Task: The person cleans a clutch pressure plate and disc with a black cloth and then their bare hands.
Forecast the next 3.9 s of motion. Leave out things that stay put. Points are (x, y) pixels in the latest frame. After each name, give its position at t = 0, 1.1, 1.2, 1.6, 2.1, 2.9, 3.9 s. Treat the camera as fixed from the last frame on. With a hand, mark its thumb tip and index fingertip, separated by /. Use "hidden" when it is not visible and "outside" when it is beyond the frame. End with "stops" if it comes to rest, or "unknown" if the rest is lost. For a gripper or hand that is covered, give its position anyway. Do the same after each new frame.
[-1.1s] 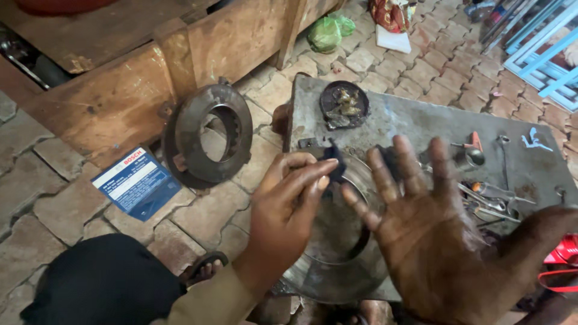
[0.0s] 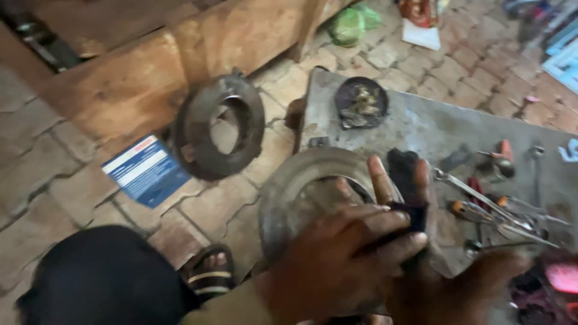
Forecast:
black cloth: (409, 227) (439, 275) (431, 268) (345, 190) (463, 322) (371, 228) (370, 265)
left hand: (388, 275)/(411, 248) (423, 317)/(440, 290) (408, 315)/(428, 270) (338, 193)/(341, 174) outside (355, 235)/(368, 217) (366, 266)/(355, 264)
right hand: outside/(413, 164) (439, 204)/(358, 167) (462, 213)/(358, 180) (481, 226)/(335, 195) (469, 206)/(352, 176) (569, 240)/(426, 174) (409, 224)/(397, 191)

